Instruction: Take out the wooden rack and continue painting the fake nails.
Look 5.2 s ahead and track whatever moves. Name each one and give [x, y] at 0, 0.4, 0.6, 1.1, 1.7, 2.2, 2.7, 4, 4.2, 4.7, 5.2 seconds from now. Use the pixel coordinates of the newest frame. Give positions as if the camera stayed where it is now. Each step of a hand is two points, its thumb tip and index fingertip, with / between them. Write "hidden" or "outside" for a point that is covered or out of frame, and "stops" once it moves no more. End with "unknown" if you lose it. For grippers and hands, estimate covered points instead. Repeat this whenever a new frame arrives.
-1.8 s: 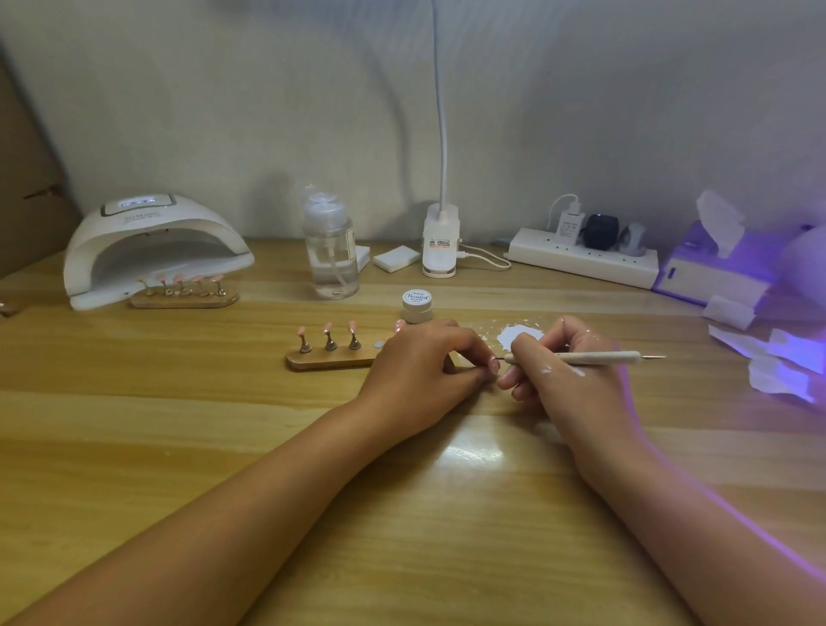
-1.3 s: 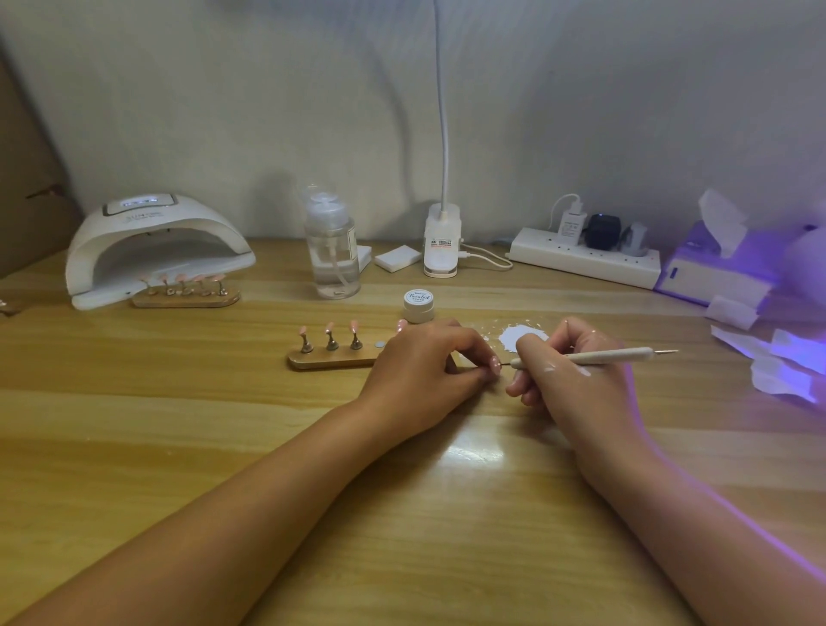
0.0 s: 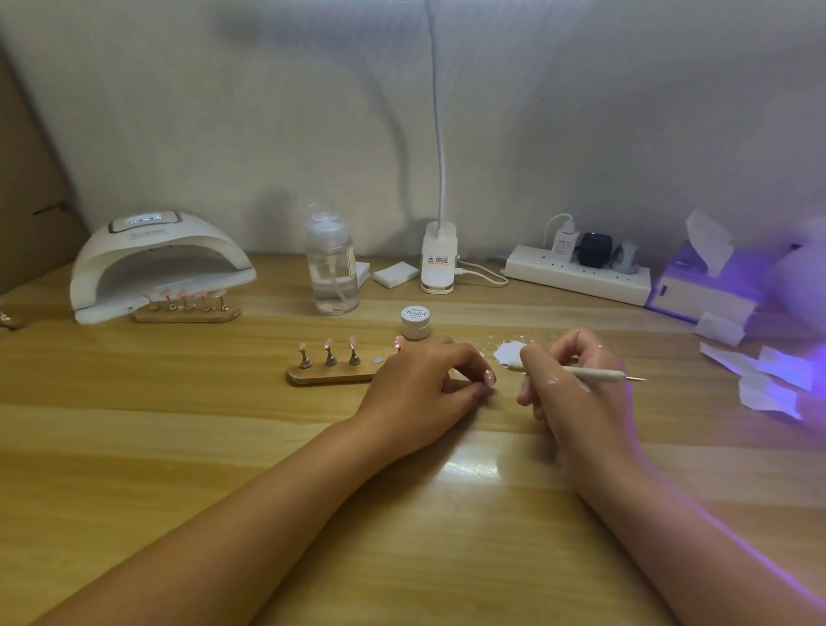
right hand: [521, 349]/[547, 366] [533, 328]/[550, 348] [542, 345]/[558, 351] [534, 320]/[540, 338] [514, 364]/[530, 376] [518, 364]/[529, 375] [513, 331]/[533, 354] [516, 366]/[530, 378] stops

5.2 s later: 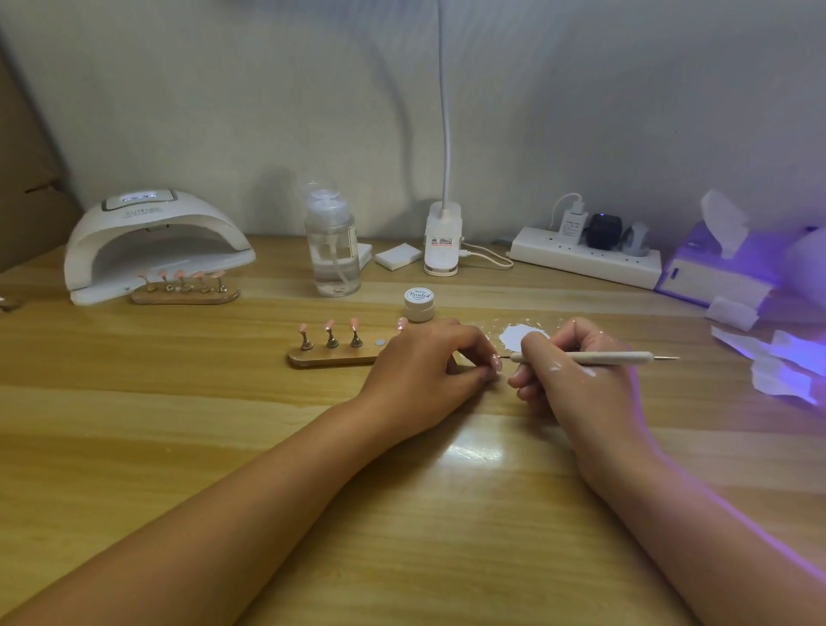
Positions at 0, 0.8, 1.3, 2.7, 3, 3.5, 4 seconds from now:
white dotting pen: [590, 358] [586, 358] [589, 358] [631, 356] [634, 355] [622, 355] [619, 356]
pink fake nail on metal stand: [496, 364] [496, 365] [496, 363] [498, 363] [430, 263] [373, 320] [373, 330]
left hand: [492, 372]/[497, 369] [494, 372]/[498, 367] [491, 371]/[498, 367] [494, 369]/[500, 365] [441, 275]/[439, 270] [382, 328]/[378, 325] [388, 341]/[380, 329]
right hand: [523, 342]/[537, 359] [520, 347]/[537, 360] [526, 349]/[543, 363] [584, 281]/[584, 327] [595, 285]/[590, 335] [574, 297]/[573, 340] [562, 300]/[564, 345]

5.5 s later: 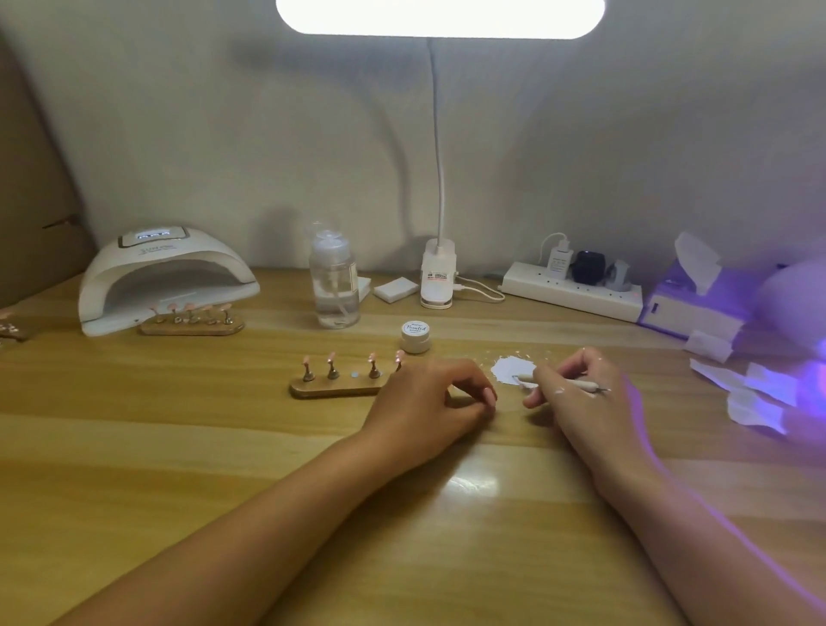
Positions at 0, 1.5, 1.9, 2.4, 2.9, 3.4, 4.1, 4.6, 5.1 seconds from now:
white dotting pen: [565, 383] [567, 390] [567, 390] [567, 390] [567, 391] [589, 367] [560, 375] [580, 374] [575, 389]
right hand: [537, 371]/[549, 379] [506, 376]/[521, 385] [507, 377]/[523, 388] [506, 378]/[523, 386] [507, 377]/[524, 389] [560, 346]/[551, 361] [534, 357]/[544, 373] [558, 358]/[565, 373] [519, 366]/[538, 378]

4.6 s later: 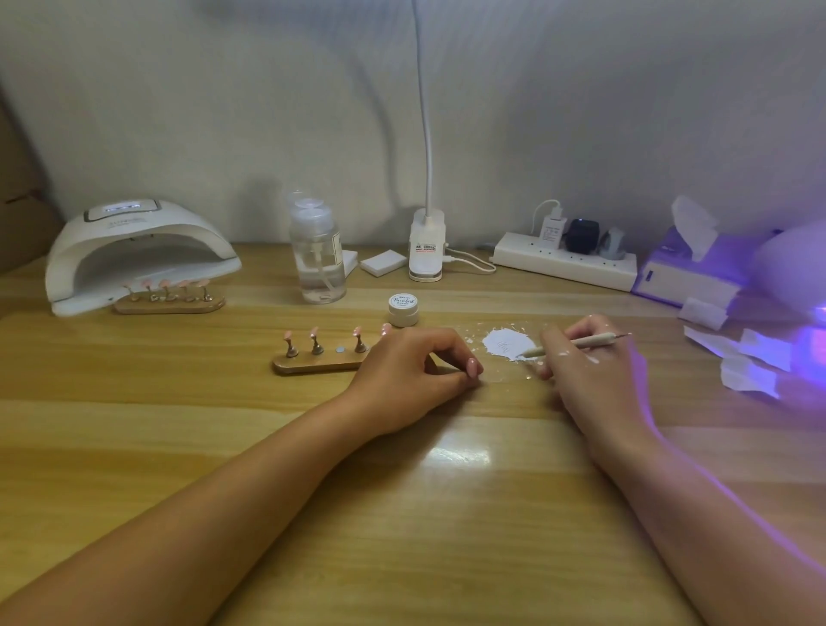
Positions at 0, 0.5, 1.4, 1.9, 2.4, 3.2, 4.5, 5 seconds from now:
white dotting pen: [573, 343] [567, 358] [562, 359] [570, 357] [570, 349] [564, 359] stops
right hand: [550, 327]/[557, 342] [509, 336]/[529, 348] [502, 349]/[522, 360] [515, 333]/[526, 351] [535, 333]/[549, 342] [505, 311]/[514, 332] [496, 347]/[511, 363] [501, 345]/[515, 358]

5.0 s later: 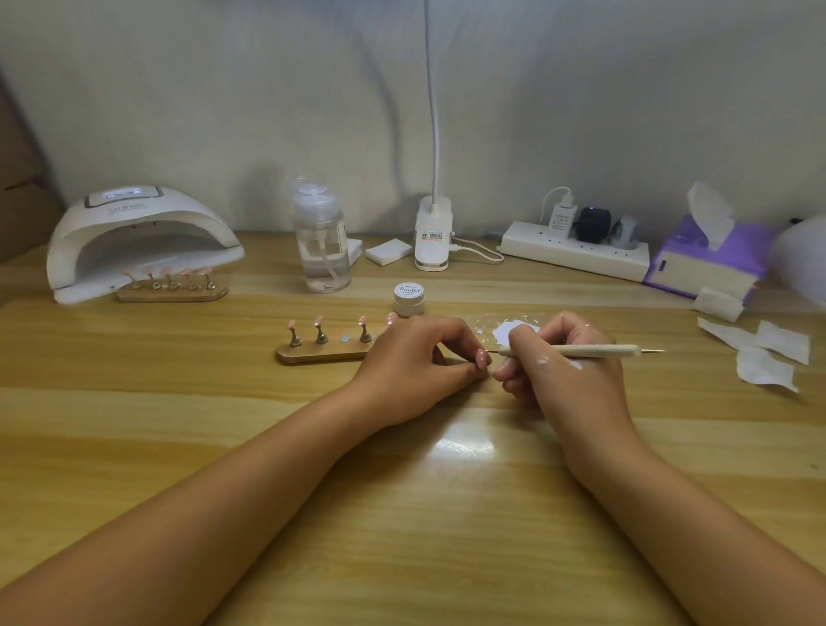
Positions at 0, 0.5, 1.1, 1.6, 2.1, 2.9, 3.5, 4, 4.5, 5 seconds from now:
white dotting pen: [576, 350] [569, 352] [573, 352] [574, 350] [573, 351] [597, 345] [579, 351] stops
right hand: [511, 336]/[525, 349] [506, 334]/[520, 348] [505, 339]/[525, 352] [507, 340]/[531, 355] [505, 340]/[531, 356] [533, 287]/[548, 322] [519, 342]/[543, 357] [506, 341]/[535, 359] [506, 342]/[534, 360] [512, 345]/[530, 360]

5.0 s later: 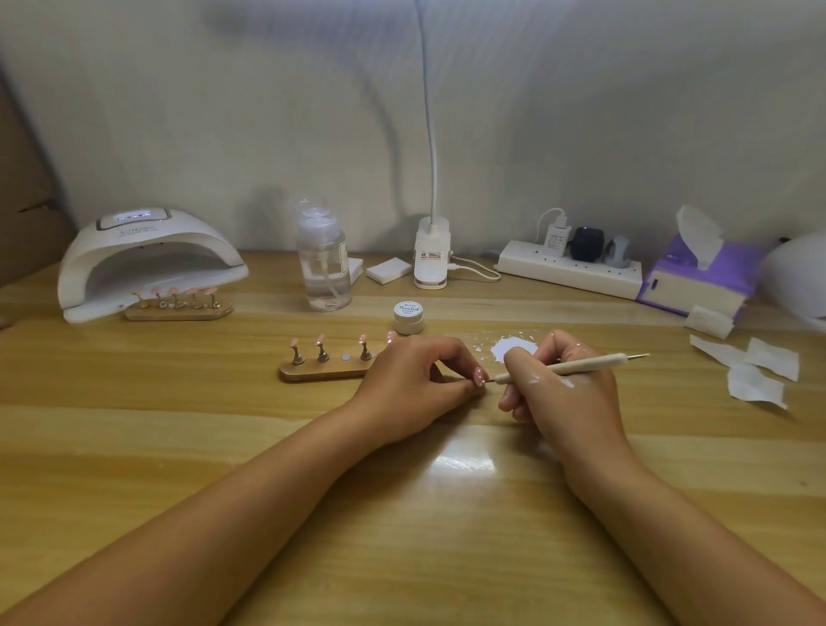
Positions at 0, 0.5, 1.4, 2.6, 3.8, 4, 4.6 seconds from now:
white dotting pen: [568, 367] [567, 367] [591, 362] [602, 364] [601, 363] [614, 358] [580, 357]
pink fake nail on metal stand: [479, 378] [478, 378] [481, 379] [341, 340] [343, 348] stops
pink fake nail on metal stand: [321, 348] [321, 348] [321, 348] hidden [323, 347] [324, 307] [492, 372]
left hand: [478, 387]/[482, 384] [478, 386]/[483, 384] [478, 386]/[481, 384] [350, 353]/[346, 343] [321, 352]/[325, 349] [325, 313]/[323, 314] [490, 378]/[498, 376]
right hand: [508, 364]/[525, 378] [508, 360]/[524, 373] [538, 328]/[550, 352] [554, 314]/[547, 349] [553, 313]/[547, 344] [563, 298]/[557, 328] [545, 341]/[560, 357]

